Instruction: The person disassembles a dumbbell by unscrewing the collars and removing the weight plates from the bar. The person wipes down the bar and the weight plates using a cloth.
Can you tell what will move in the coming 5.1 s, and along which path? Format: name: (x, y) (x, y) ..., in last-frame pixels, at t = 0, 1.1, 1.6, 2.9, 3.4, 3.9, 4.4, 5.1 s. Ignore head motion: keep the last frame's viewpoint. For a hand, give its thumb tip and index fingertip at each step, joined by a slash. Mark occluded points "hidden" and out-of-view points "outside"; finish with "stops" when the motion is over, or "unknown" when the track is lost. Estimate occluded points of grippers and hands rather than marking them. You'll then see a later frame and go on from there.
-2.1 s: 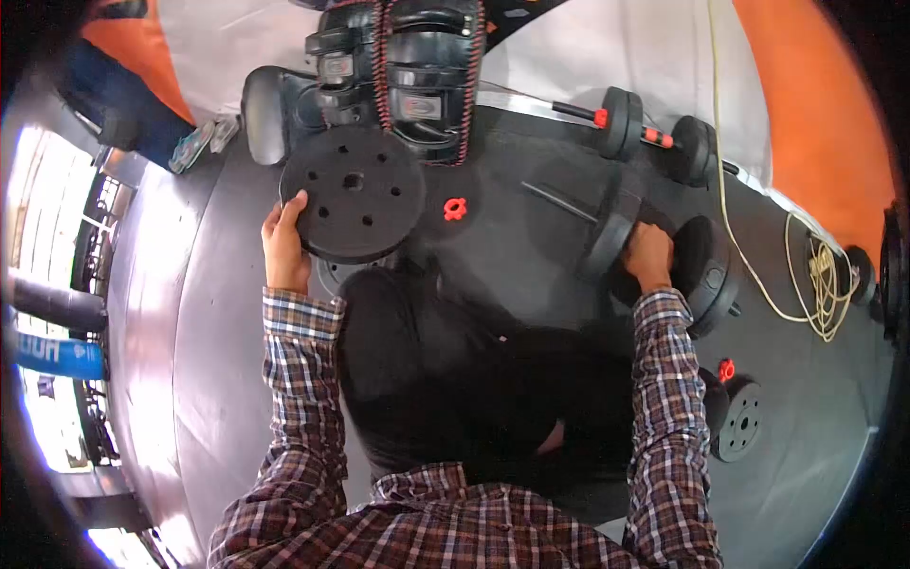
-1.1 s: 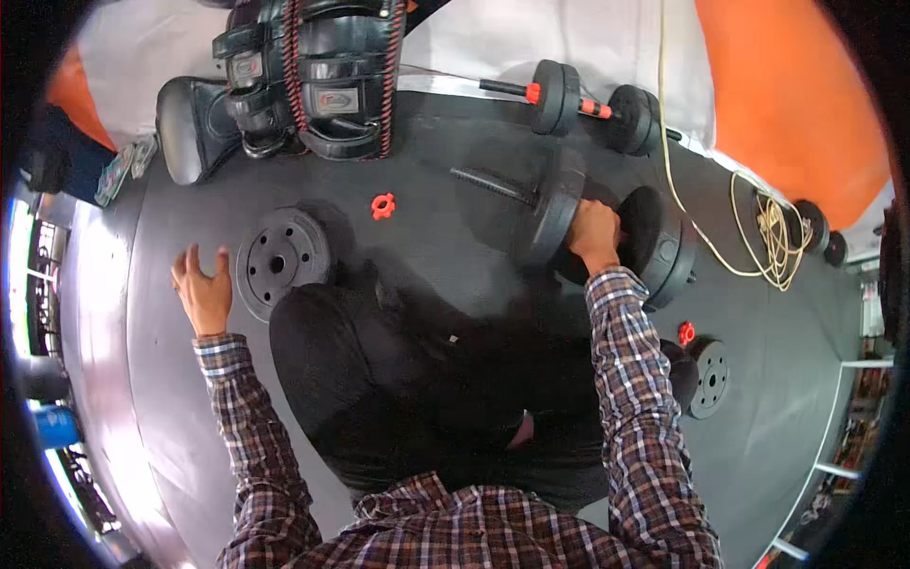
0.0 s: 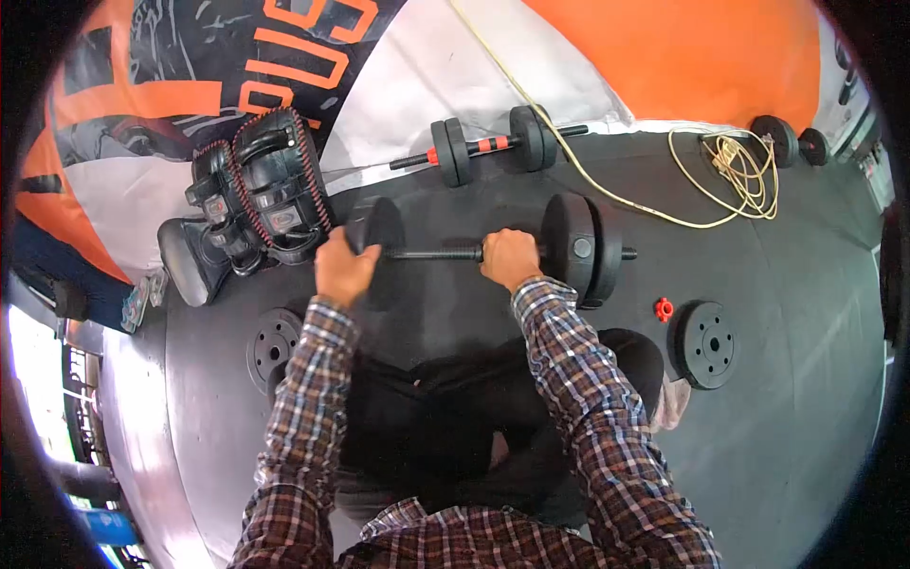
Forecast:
black weight plate: (380, 252) (255, 344) (269, 349) stops
black weight plate: (604, 252) (609, 245) (601, 255) (601, 260) (597, 240) (588, 237) (589, 236) (597, 236)
black weight plate: (570, 249) (569, 247) (568, 248) (569, 244) (564, 243) (559, 228) (560, 228) (569, 241)
left hand: (373, 246)/(345, 231) (229, 358)/(236, 353) (252, 382)/(250, 404) (474, 260)/(465, 245) stops
right hand: (489, 259)/(496, 253) (482, 266)/(494, 253) (487, 261)/(494, 253) (605, 170)/(621, 154) (591, 255)/(612, 214) (566, 257)/(604, 215) (571, 256)/(606, 210) (594, 248)/(603, 209)

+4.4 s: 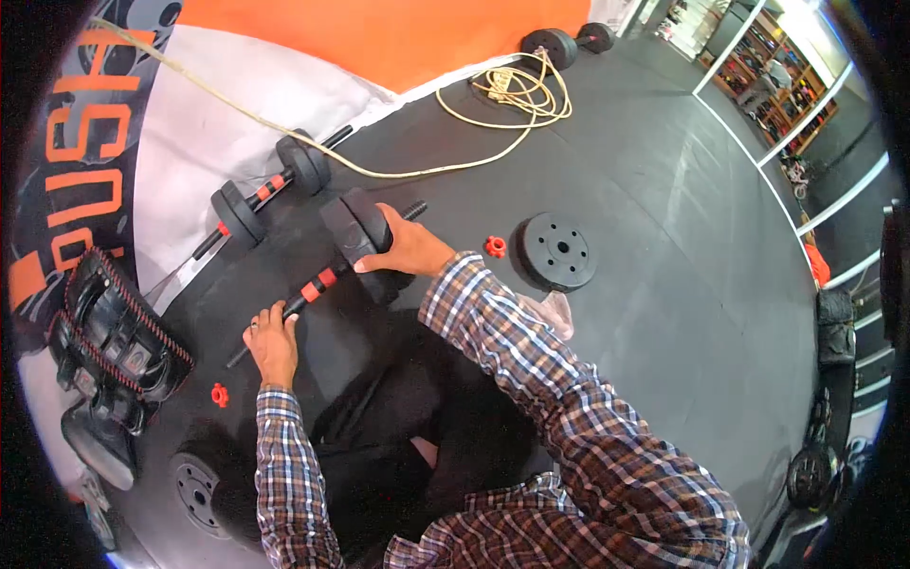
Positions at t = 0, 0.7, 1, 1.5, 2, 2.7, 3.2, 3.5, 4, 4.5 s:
black dumbbell bar with red grip: (318, 284) (319, 285) (318, 283) (316, 280) (324, 293) (319, 290) (322, 288) (318, 287) (286, 303) (264, 325)
black weight plate: (377, 236) (387, 230) (396, 229) (388, 211) (455, 210) (558, 231) (550, 239) stops
black weight plate: (351, 242) (366, 249) (368, 249) (363, 243) (373, 259) (359, 254) (366, 253) (354, 252) (369, 244) (371, 245)
left hand: (293, 317)/(282, 302) (292, 316)/(279, 304) (291, 316)/(279, 304) (292, 313)/(279, 304) (297, 324)/(285, 312) (296, 324)/(285, 313) (297, 320)/(285, 308) (293, 320)/(280, 309) (255, 338)/(244, 325) (237, 362)/(225, 346)
right hand: (361, 268)/(378, 205) (380, 247)/(375, 205) (394, 252)/(389, 204) (383, 232)/(394, 196) (455, 203)/(482, 182) (583, 239)/(578, 245) (468, 229)/(473, 218) (344, 269)/(362, 219) (370, 247)/(392, 210) (375, 247)/(399, 210)

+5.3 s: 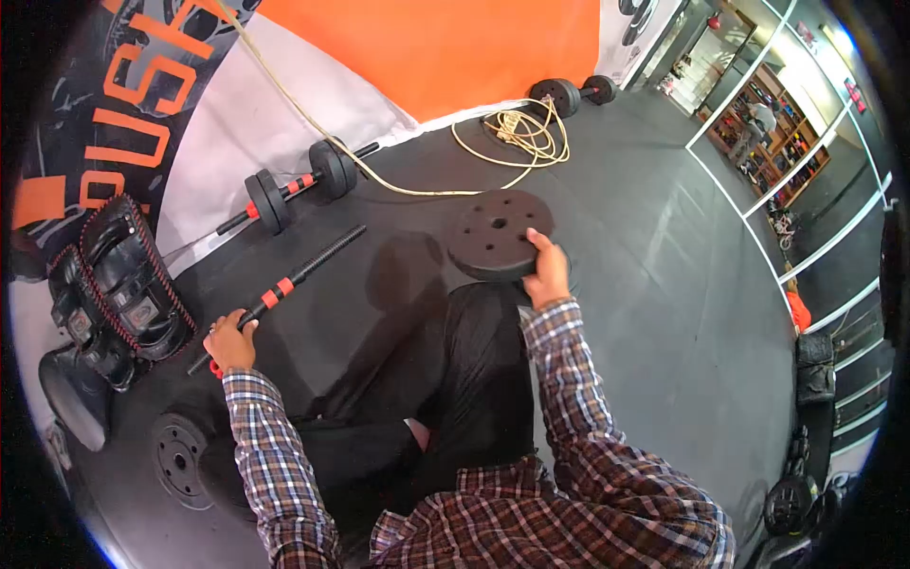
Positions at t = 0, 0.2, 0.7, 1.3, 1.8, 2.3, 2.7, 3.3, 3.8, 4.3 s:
black dumbbell bar with red grip: (277, 293) (282, 291) (308, 299) (314, 306) (317, 304) (312, 309) (316, 310) (316, 295) (320, 239) (286, 240)
black weight plate: (542, 259) (542, 259) (542, 259) (542, 259) (540, 262) (542, 278) (579, 304) (592, 346) (572, 339) (572, 339)
black weight plate: (499, 233) (578, 272) (603, 351) (605, 353) (605, 353) (605, 353) (605, 353) hidden hidden hidden
pinkish-grey cloth: (526, 319) (526, 319) (526, 319) (526, 319) (526, 319) (526, 319) (526, 319) (526, 319) (512, 260) (513, 216)
left hand: (250, 325)/(239, 313) (256, 323)/(245, 311) (277, 324)/(268, 310) (285, 329)/(275, 316) (285, 329)/(276, 314) (283, 334)/(273, 320) (288, 335)/(278, 322) (287, 323)/(276, 311) (296, 287)/(288, 289) (278, 301)/(284, 307)
right hand: (531, 232)/(530, 229) (607, 279)/(608, 273) (628, 365)/(618, 362) (567, 287)/(579, 294) (553, 275)/(572, 289) (553, 298)/(546, 304) (607, 314)/(602, 317) (607, 339)/(620, 331) (517, 259)/(523, 253) (569, 183)/(543, 169)

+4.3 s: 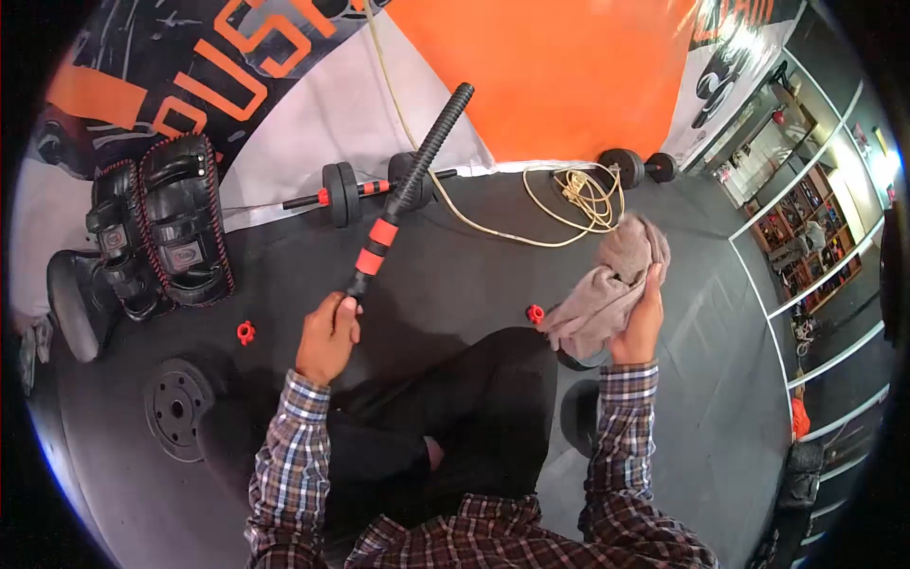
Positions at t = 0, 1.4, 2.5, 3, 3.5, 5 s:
black dumbbell bar with red grip: (377, 246) (390, 241) (402, 264) (454, 286) (464, 315) (424, 298)
pinkish-grey cloth: (609, 289) (345, 262) (422, 251) (493, 232) (531, 242) (495, 208)
left hand: (352, 304)/(353, 311) (362, 309)/(390, 334) (390, 323)/(401, 332) (439, 345)/(416, 338) (427, 352)/(417, 355) (403, 334)/(392, 347)
right hand: (657, 269)/(634, 249) (375, 216)/(373, 186) (392, 267)/(376, 249) (487, 205)/(483, 204) (564, 205)/(549, 196) (490, 220)/(501, 206)

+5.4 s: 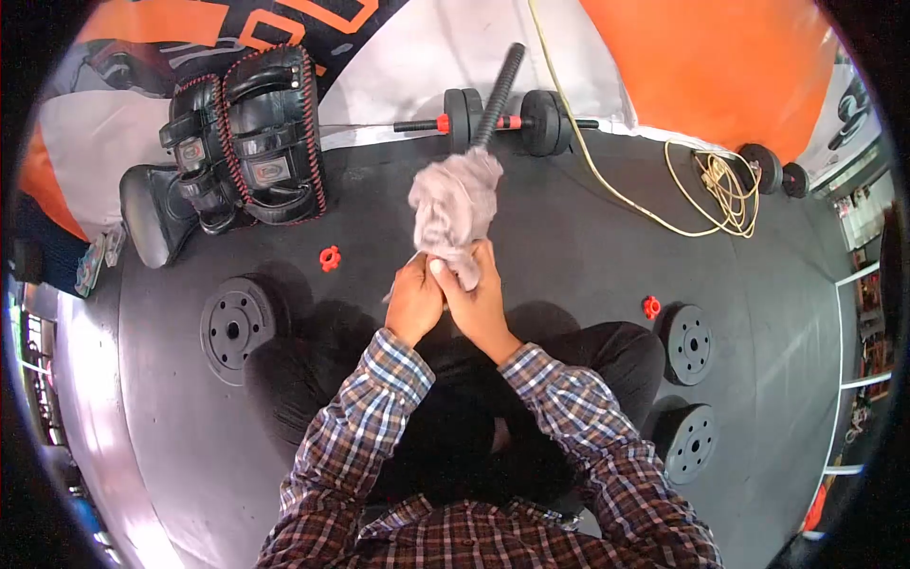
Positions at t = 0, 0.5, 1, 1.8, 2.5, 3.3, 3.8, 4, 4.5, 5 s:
black dumbbell bar with red grip: (458, 211) (508, 219) (429, 224) (287, 285) (308, 262) (303, 278) (278, 279) (347, 288) (327, 281) (259, 284)
pinkish-grey cloth: (455, 209) (510, 209) (434, 253) (356, 270) (400, 281) (362, 253) (377, 251) (404, 277) (418, 263) (411, 282)
left hand: (439, 248)/(445, 265) (468, 263)/(491, 310) (326, 203)/(363, 178) (178, 273)/(230, 264) (246, 232)/(280, 239) (250, 244)/(264, 265) (229, 246)/(239, 277) (314, 273)/(309, 286) (277, 239)/(286, 276) (215, 242)/(229, 278)
right hand: (438, 261)/(450, 251) (501, 233)/(479, 215) (444, 274)/(458, 210) (364, 354)/(355, 271) (416, 293)/(408, 254) (387, 365)/(360, 282) (397, 341)/(397, 307) (395, 315)/(406, 271) (407, 294)/(414, 257) (427, 303)/(426, 261)

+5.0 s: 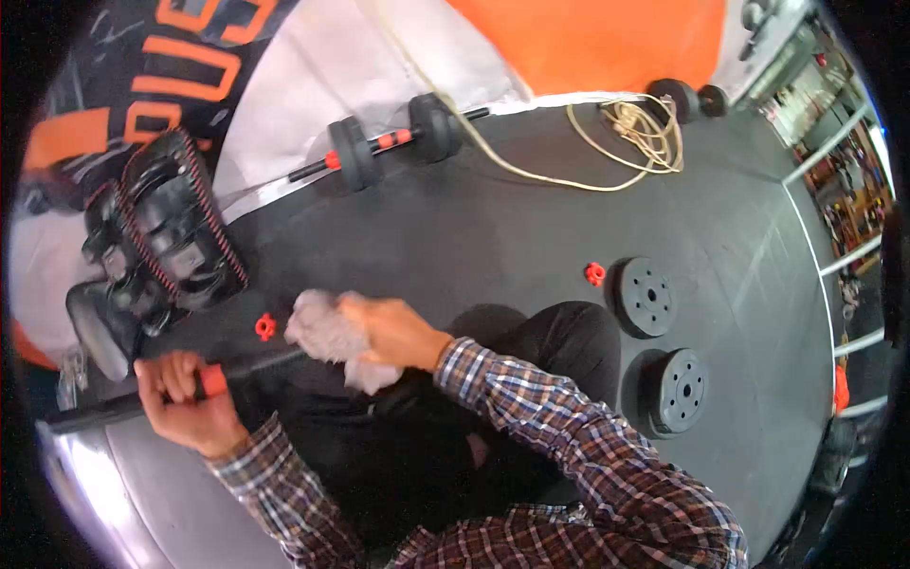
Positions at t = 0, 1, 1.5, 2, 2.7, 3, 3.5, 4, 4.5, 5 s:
black dumbbell bar with red grip: (195, 385) (273, 361) (241, 366) (274, 321) (258, 331) (229, 343) (223, 351) (271, 318) (316, 222) (402, 203)
pinkish-grey cloth: (334, 336) (333, 346) (355, 385) (348, 314) (326, 362) (337, 374) (340, 370) (257, 307) (317, 214) (395, 228)
left hand: (145, 360)/(167, 389) (228, 338)/(241, 356) (181, 340)/(214, 368) (241, 307)/(260, 335) (236, 312)/(251, 338) (199, 332)/(209, 354) (195, 323)/(209, 344) (299, 316)/(294, 293) (324, 302)/(304, 283) (381, 328)/(374, 307)
right hand: (356, 351)/(341, 311) (326, 367)/(317, 320) (355, 392)/(346, 373) (351, 352)/(340, 311) (311, 378)/(306, 329) (334, 375)/(325, 342) (330, 376)/(322, 345) (247, 345)/(242, 291) (313, 133)/(317, 116) (414, 135)/(398, 129)

